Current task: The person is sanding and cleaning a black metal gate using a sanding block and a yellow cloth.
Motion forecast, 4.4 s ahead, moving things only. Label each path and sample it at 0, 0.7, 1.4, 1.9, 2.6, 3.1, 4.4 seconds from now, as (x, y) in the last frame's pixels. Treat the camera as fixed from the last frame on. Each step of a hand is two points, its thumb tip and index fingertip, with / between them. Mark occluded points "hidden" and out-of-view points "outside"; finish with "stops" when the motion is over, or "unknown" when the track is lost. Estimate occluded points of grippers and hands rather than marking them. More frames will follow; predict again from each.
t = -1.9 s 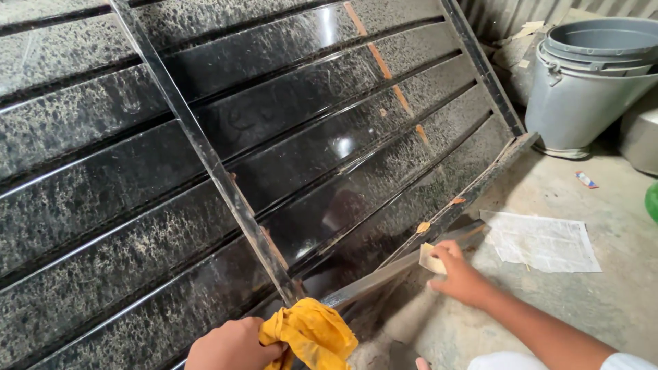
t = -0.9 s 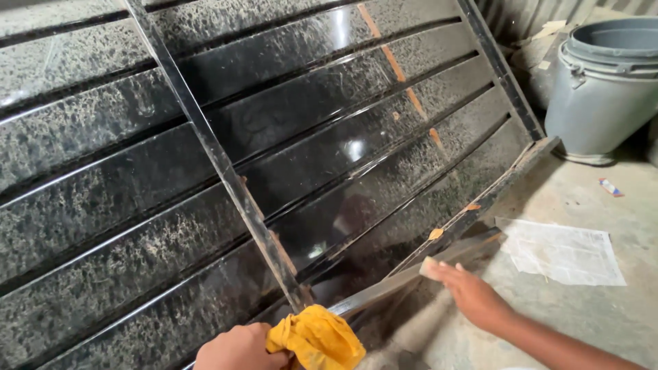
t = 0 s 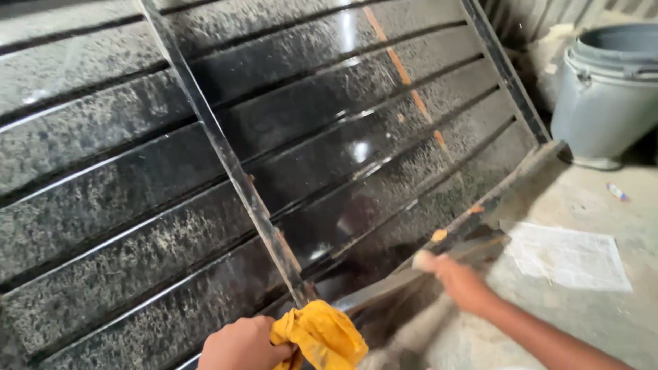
yellow cloth: (321, 335) (318, 335) (317, 333) (315, 331) (312, 333) (313, 336) (279, 347)
beige sanding block: (424, 261) (367, 290) (347, 291) (348, 293) (345, 291) (343, 292) (353, 289)
left hand: (291, 352)/(269, 338) (294, 346)/(270, 334) (293, 347)/(269, 335) (294, 342)/(269, 331) (293, 338)/(276, 319) (305, 330)/(286, 314) (280, 348)/(254, 333)
right hand: (447, 271)/(433, 258) (378, 308)/(363, 288) (367, 308)/(351, 285) (370, 315)/(356, 287) (366, 311)/(351, 285) (366, 311)/(350, 284) (376, 305)/(354, 282)

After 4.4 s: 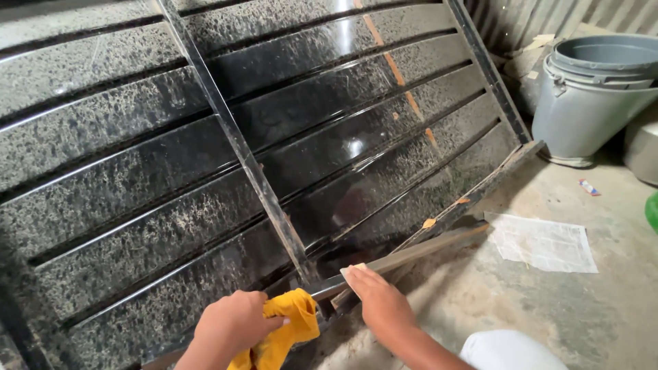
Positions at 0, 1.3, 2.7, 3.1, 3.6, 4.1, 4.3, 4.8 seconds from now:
beige sanding block: (353, 272) (364, 261) (340, 268) (339, 271) (301, 297) (317, 293) (318, 287) (324, 294)
left hand: (287, 324)/(261, 312) (287, 328)/(260, 318) (288, 330)/(266, 318) (289, 330)/(266, 318) (288, 331)/(268, 317) (289, 336)/(270, 310) (286, 337)/(269, 311) (284, 339)/(270, 315)
right hand: (374, 287)/(354, 266) (375, 278)/(353, 261) (351, 291)/(331, 271) (350, 295)/(330, 275) (330, 311)/(312, 291) (339, 314)/(323, 284) (335, 309)/(319, 283) (345, 313)/(334, 284)

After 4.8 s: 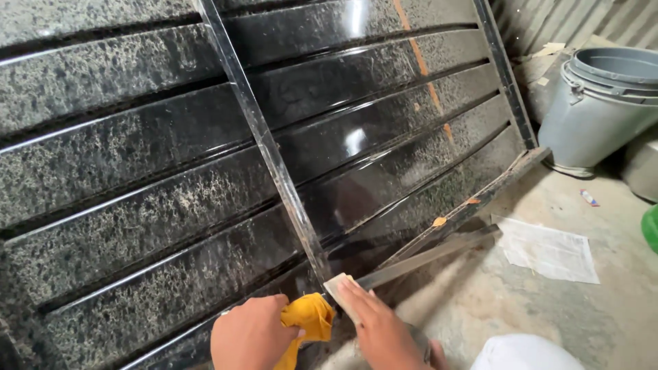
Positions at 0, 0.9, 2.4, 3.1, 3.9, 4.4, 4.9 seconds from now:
yellow cloth: (306, 320) (271, 318) (275, 311) stops
beige sanding block: (340, 290) (343, 284) (338, 290) (375, 269) (360, 275) (356, 274) (338, 294)
left hand: (303, 336)/(286, 308) (284, 306)/(273, 299) (283, 306)/(274, 297) (289, 307)/(277, 297) stops
right hand: (363, 311)/(351, 280) (361, 312)/(348, 274) (370, 304)/(352, 282) (387, 290)/(369, 265) (374, 287)/(362, 271) (372, 291)/(357, 273) (385, 292)/(369, 273)

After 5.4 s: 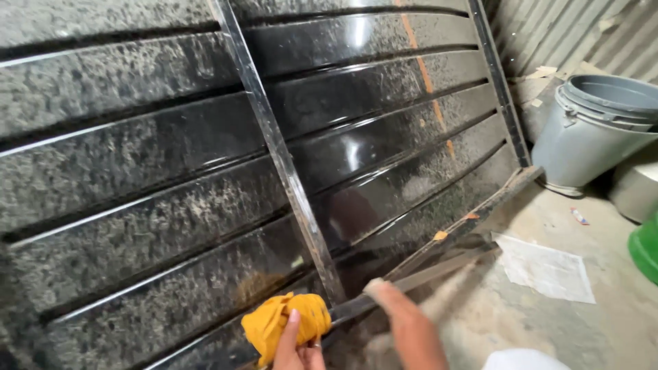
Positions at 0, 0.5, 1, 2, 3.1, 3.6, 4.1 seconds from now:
yellow cloth: (285, 322) (294, 316) (291, 314) (297, 315) (287, 310) stops
beige sanding block: (375, 288) (359, 318) (380, 292) (358, 311) (384, 272) (373, 276) (377, 274)
right hand: (389, 318)/(370, 293) (390, 326)/(370, 296) (393, 322)/(381, 282) (392, 312)/(378, 279) (385, 295)/(375, 260) (374, 295)/(365, 260) (379, 297)/(369, 260)

